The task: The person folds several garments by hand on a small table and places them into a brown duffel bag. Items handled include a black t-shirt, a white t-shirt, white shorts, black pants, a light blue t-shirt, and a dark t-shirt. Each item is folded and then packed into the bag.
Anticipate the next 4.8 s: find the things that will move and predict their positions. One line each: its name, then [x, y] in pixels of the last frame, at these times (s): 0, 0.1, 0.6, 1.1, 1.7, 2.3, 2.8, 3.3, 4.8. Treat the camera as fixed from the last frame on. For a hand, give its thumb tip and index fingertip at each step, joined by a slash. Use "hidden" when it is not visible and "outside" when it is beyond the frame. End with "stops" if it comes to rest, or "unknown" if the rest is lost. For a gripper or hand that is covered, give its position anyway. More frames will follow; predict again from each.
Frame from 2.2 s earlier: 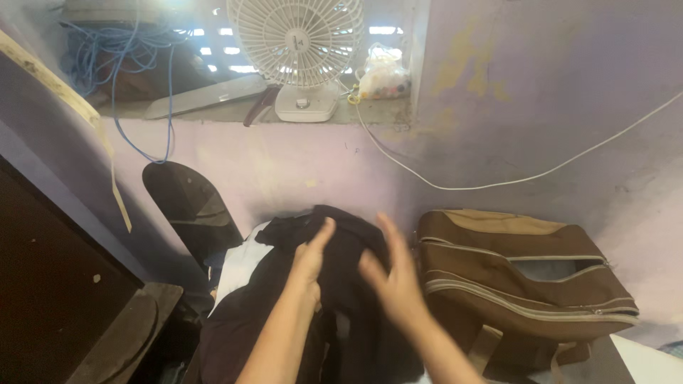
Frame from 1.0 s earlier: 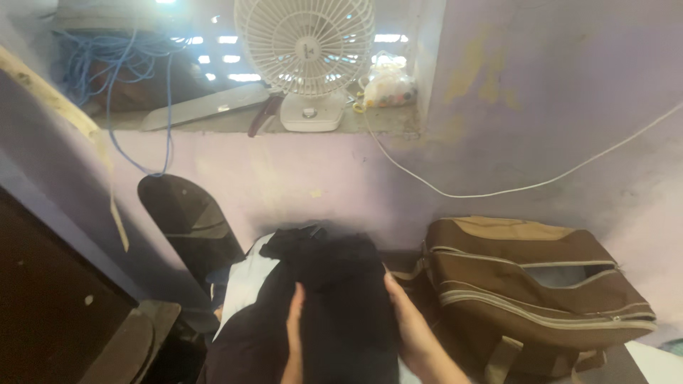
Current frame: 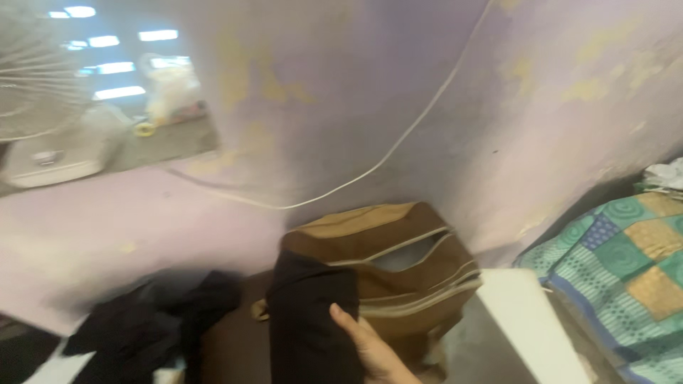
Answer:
black garment: [313, 325] [356, 302] [420, 199] [393, 306] [395, 296] hidden hidden hidden hidden
dark printed t-shirt: [117, 357] [117, 357] [117, 357] [117, 357] [117, 357] [117, 357] [117, 357] outside outside
brown duffel bag: [384, 283] [384, 283] [366, 286] [369, 290] [369, 299] [389, 278] [420, 261] stops
left hand: [307, 302]/[314, 293] [338, 282]/[336, 274] [388, 292]/[371, 292] [412, 319]/[404, 322] [412, 319]/[409, 317] [383, 284]/[373, 269] outside/[160, 383] outside outside/[161, 356]
right hand: [337, 305]/[335, 303] [381, 281]/[371, 282] [422, 220]/[436, 185] [409, 309]/[382, 301] [402, 313]/[403, 312] [369, 256]/[371, 264] outside/[202, 365] outside [308, 301]/[307, 288]

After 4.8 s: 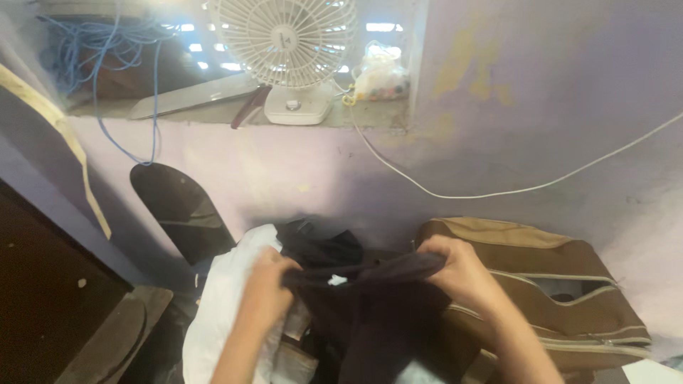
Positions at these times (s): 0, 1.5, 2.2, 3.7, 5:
dark printed t-shirt: [374, 320] [388, 307] [419, 281] [362, 329] [351, 285]
left hand: [282, 285]/[297, 264] [397, 210]/[402, 200] [343, 208]/[336, 199] [390, 280]/[379, 255] [337, 250]/[331, 243]
right hand: [417, 272]/[418, 263] [400, 215]/[376, 204] [444, 202]/[424, 174] [372, 289]/[368, 270] [352, 303]/[364, 247]

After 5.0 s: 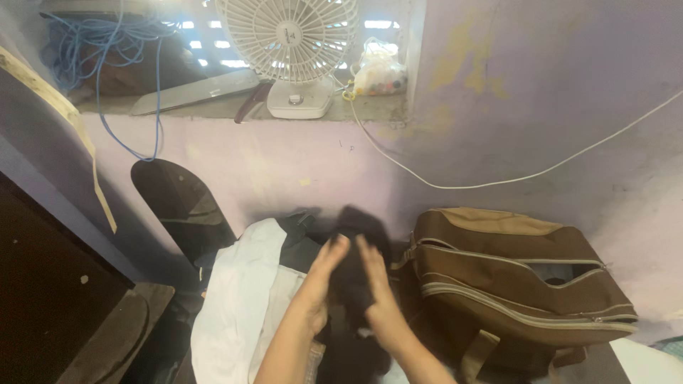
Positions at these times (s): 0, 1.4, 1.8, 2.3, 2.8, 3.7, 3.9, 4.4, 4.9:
dark printed t-shirt: [355, 277] [328, 297] [418, 292] [573, 283] [492, 311] [489, 277] [495, 286] [480, 280] hidden
brown duffel bag: [518, 290] [518, 290] [518, 290] [462, 281] [477, 265] [488, 251] [489, 256] [493, 262] [482, 281]
left hand: [339, 245]/[332, 240] [287, 280]/[326, 277] [384, 263]/[376, 260] [472, 298]/[456, 309] [440, 239]/[447, 246] [452, 231]/[466, 238] [456, 239]/[470, 248] [447, 250]/[457, 257] [336, 268]/[343, 261]
right hand: [355, 296]/[365, 242] [347, 289]/[357, 273] [442, 275]/[429, 274] [590, 273]/[581, 276] [512, 298]/[524, 315] [499, 276]/[499, 258] [504, 285]/[497, 264] [481, 283]/[485, 275] [363, 282]/[360, 278]

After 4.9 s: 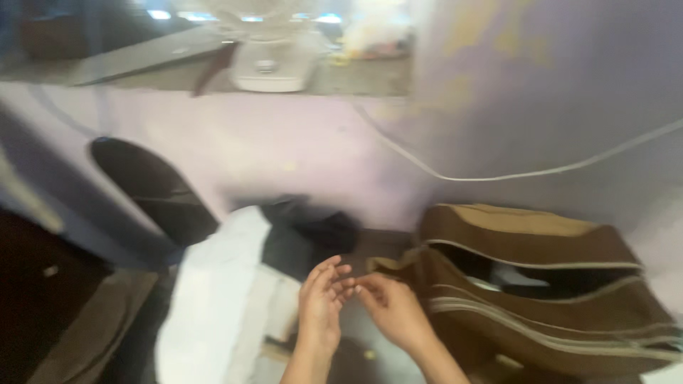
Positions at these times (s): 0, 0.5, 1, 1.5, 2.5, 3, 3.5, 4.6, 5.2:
white t-shirt: [211, 299] [218, 301] [235, 305] [253, 300] [363, 298] outside outside outside outside
left hand: [328, 270]/[337, 260] [193, 318]/[203, 305] [226, 302]/[222, 288] [242, 306]/[236, 303] [344, 369]/[322, 300] [299, 349]/[326, 319] [315, 331]/[350, 298] [344, 383]/[355, 337] outside/[377, 375]
right hand: [360, 291]/[357, 283] [239, 328]/[263, 303] [273, 342]/[258, 327] [288, 320]/[283, 310] [396, 284]/[369, 254] outside/[593, 362] outside outside/[505, 375] outside

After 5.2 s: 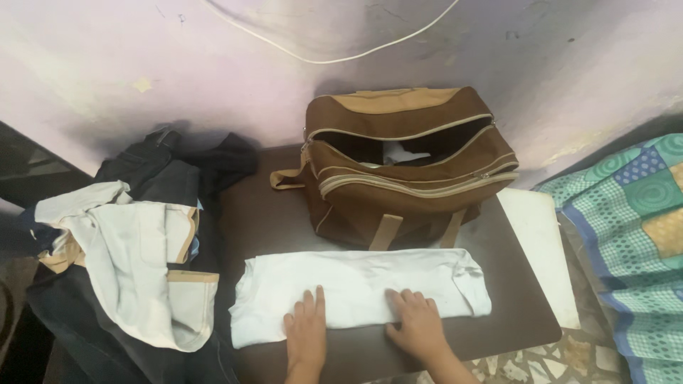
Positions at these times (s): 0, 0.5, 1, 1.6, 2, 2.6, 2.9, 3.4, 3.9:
white t-shirt: [361, 290] [378, 294] [280, 232] [338, 290] [310, 280] [319, 280] [298, 256] [399, 161] [449, 175]
brown duffel bag: [406, 169] [406, 169] [406, 169] [406, 169] [406, 169] [406, 169] [406, 169] [406, 169] [391, 170]
left hand: [319, 324]/[316, 283] [323, 292]/[336, 281] [236, 256]/[263, 229] [384, 357]/[380, 303] [283, 289]/[280, 266] [311, 276]/[291, 262] [281, 248]/[303, 251] [331, 175]/[345, 181] [347, 161]/[349, 167]
right hand: [390, 331]/[390, 296] [355, 324]/[368, 283] [373, 278]/[349, 258] [394, 298]/[386, 290] [368, 285]/[354, 275] [318, 290]/[321, 283] [301, 267]/[298, 256] [429, 153]/[411, 150] [468, 165]/[452, 163]

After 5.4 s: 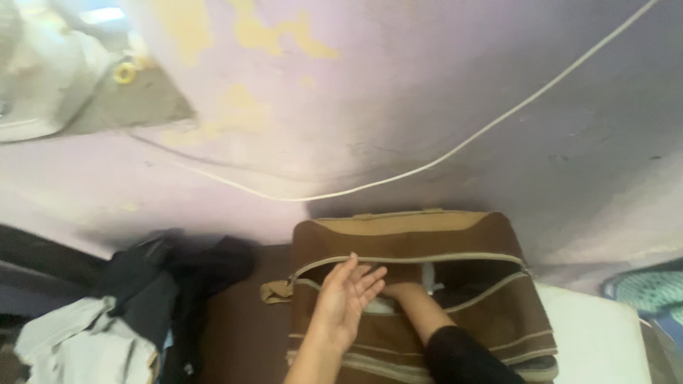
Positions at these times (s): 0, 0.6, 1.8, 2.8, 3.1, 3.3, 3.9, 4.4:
white shorts with navy and tan trim: [80, 347] [80, 347] outside outside outside outside outside outside
brown duffel bag: [418, 299] [460, 311] stops
left hand: [353, 256]/[363, 260] [203, 332]/[218, 308] outside/[128, 359] unknown
right hand: [370, 269]/[378, 253] [232, 341]/[245, 314] outside/[82, 376] outside outside outside outside outside

